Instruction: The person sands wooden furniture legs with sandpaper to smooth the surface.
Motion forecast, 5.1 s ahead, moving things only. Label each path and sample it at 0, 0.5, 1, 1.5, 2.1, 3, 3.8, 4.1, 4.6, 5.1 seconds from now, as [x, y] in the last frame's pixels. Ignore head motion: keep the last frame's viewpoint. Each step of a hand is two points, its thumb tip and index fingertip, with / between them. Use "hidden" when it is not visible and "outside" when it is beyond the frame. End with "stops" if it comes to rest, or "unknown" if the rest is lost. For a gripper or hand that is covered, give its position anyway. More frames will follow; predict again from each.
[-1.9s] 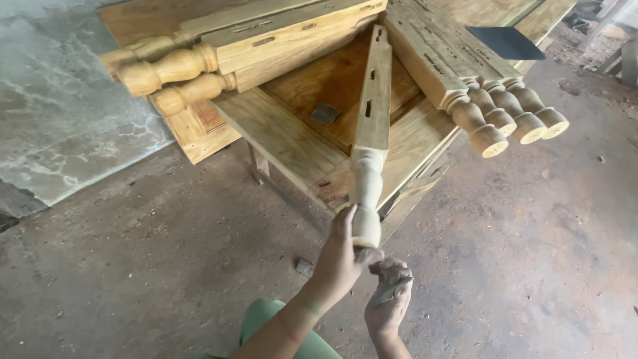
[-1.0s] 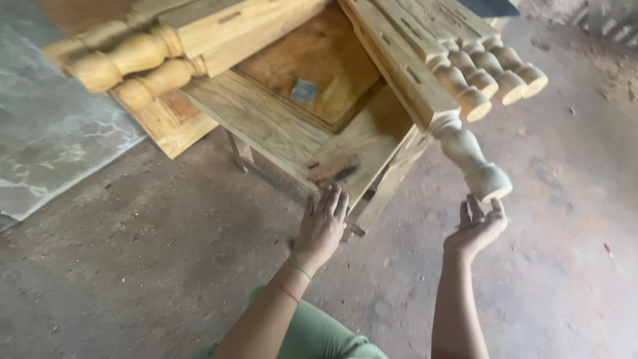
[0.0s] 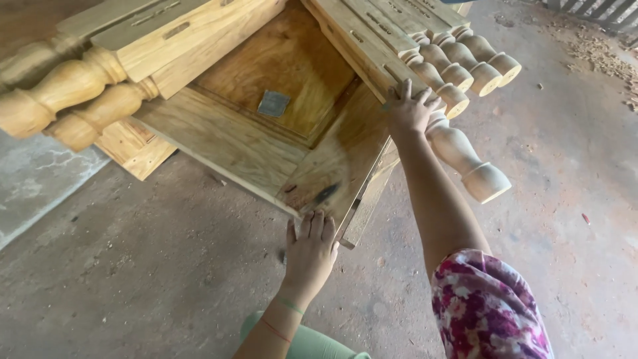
pale sanded wooden leg: [401, 92] [412, 87] [424, 86] [419, 81] stops
golden turned wooden leg: [167, 40] [167, 40] [167, 40] [167, 40] [178, 62] [252, 153] [288, 201] [264, 201] [282, 198] [299, 203]
folded gray sandpaper: [391, 103] [402, 91] [390, 105] [355, 137] [357, 134] [359, 129] [404, 248] [406, 220] [328, 146] [336, 138]
left hand: [336, 241]/[328, 218] [338, 239]/[332, 220] [299, 232]/[291, 209] [11, 126]/outside [124, 174]/[88, 163] [241, 299]/[196, 281] outside/[240, 352] outside/[234, 357] outside outside
right hand: [391, 107]/[393, 89] [405, 93]/[399, 75] [390, 104]/[388, 88] [355, 141]/[352, 123] [356, 136]/[354, 121] [356, 129]/[356, 117] [397, 246]/[401, 240] [402, 220]/[405, 212] [328, 142]/[326, 135] [331, 137]/[327, 135]

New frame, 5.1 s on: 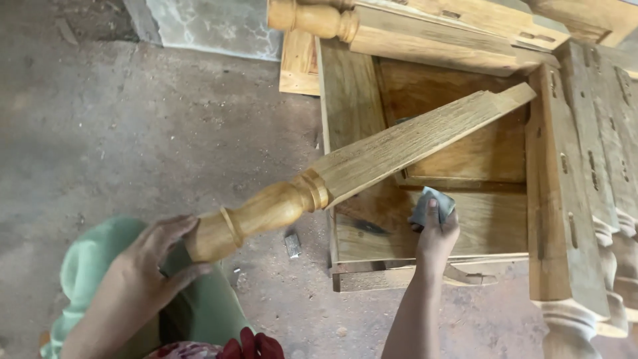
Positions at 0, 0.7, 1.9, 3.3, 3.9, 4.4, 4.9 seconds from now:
golden turned wooden leg: [357, 168] [359, 172] [351, 167] [374, 178] [384, 146] [385, 157] [392, 176]
folded gray sandpaper: [433, 206] [432, 210] [427, 209] [437, 232] [457, 190] [464, 197] [302, 264]
left hand: [206, 271]/[189, 221] [209, 267]/[193, 219] [212, 267]/[197, 222] [222, 288]/[234, 226] [269, 270]/[261, 214] [270, 282]/[264, 221] [257, 287]/[260, 223]
right hand: [431, 201]/[429, 198] [432, 203]/[429, 198] [425, 203]/[425, 201] [438, 225]/[448, 226] [454, 188]/[467, 188] [464, 198]/[476, 200] [306, 268]/[304, 264]

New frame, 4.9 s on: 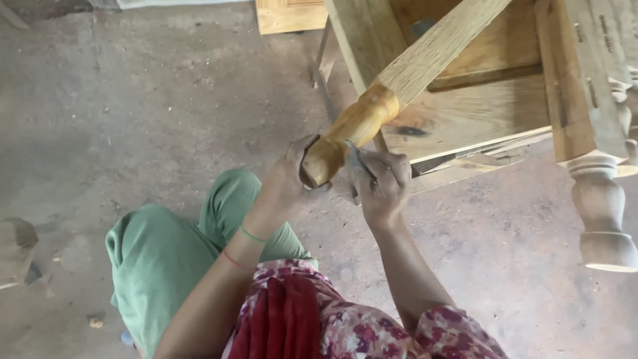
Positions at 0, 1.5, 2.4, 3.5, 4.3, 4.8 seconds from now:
golden turned wooden leg: [407, 76] [400, 73] [402, 72] [410, 73] [403, 74] [396, 65]
folded gray sandpaper: [359, 163] [329, 160] [322, 159] [331, 145] [333, 162] [308, 137]
left hand: [329, 190]/[315, 139] [334, 185]/[314, 135] [346, 188]/[320, 140] [332, 184]/[318, 137] [322, 177]/[309, 130] [312, 164]/[296, 113]
right hand: [361, 166]/[363, 160] [335, 161]/[332, 159] [323, 156]/[315, 146] [333, 153]/[325, 133] [334, 166]/[320, 155] [306, 142]/[305, 125]

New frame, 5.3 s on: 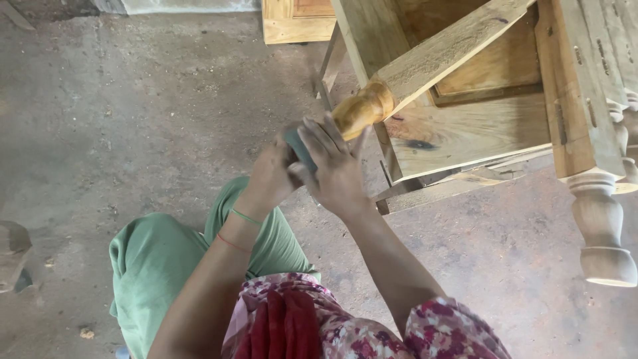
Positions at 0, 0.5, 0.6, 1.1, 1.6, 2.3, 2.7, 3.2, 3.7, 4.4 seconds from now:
golden turned wooden leg: [405, 78] [419, 72] [412, 74] [398, 72] [399, 75] stops
folded gray sandpaper: [300, 149] [310, 142] [305, 146] [309, 135] [311, 125] hidden hidden [312, 143] hidden hidden
left hand: [321, 175]/[298, 125] [332, 162]/[329, 133] [329, 170]/[329, 143] [322, 118]/[301, 123] [326, 158]/[304, 137] [319, 150]/[330, 122] [321, 157]/[327, 124] [320, 161]/[330, 145] [327, 144]/[320, 112] [334, 151]/[316, 102]
right hand: [296, 170]/[304, 135] [378, 85]/[383, 74] [378, 62]/[401, 48] [383, 54]/[401, 38] [386, 52]/[400, 43] stops

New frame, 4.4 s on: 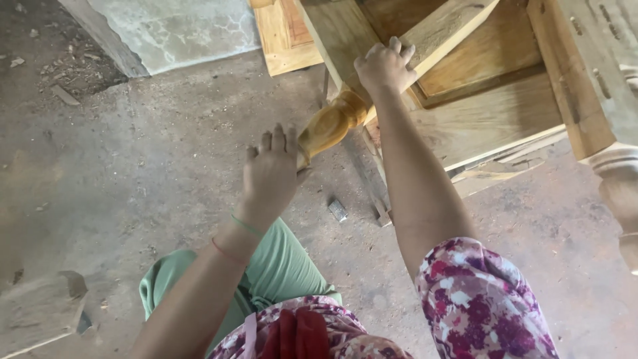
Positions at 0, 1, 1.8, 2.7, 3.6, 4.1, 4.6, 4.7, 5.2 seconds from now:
golden turned wooden leg: [378, 82] [376, 79] [394, 103] [388, 97] [387, 98] [389, 96] [389, 102] stops
left hand: [314, 171]/[287, 128] [295, 151]/[301, 115] [308, 171]/[318, 130] [314, 182]/[316, 136] [308, 187]/[308, 143] [313, 187]/[315, 141] [323, 199]/[314, 137] [323, 195]/[316, 139] [316, 199]/[302, 149]
right hand: [363, 61]/[376, 53] [361, 60]/[373, 51] [390, 84]/[393, 82] [375, 78]/[379, 76] stops

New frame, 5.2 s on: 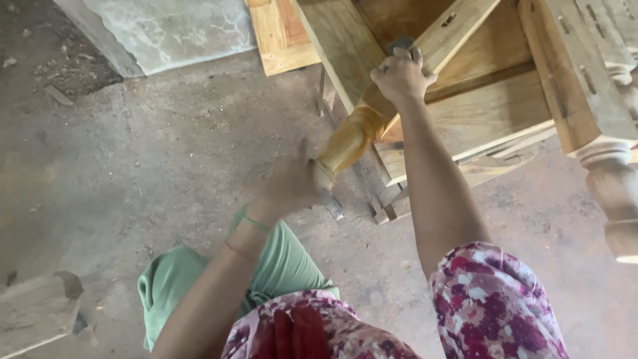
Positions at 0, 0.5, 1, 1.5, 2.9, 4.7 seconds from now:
golden turned wooden leg: [390, 94] [389, 96] [388, 92] [387, 89] [372, 85] [370, 91]
left hand: [321, 184]/[307, 137] [321, 194]/[300, 130] [316, 178]/[315, 121] [322, 188]/[315, 139] [291, 165]/[288, 115] [290, 180]/[271, 150]
right hand: [378, 73]/[382, 72] [379, 71]/[381, 71] [377, 71]/[380, 69] [378, 68]/[380, 68] [356, 63]/[361, 63] [362, 21]/[379, 30]

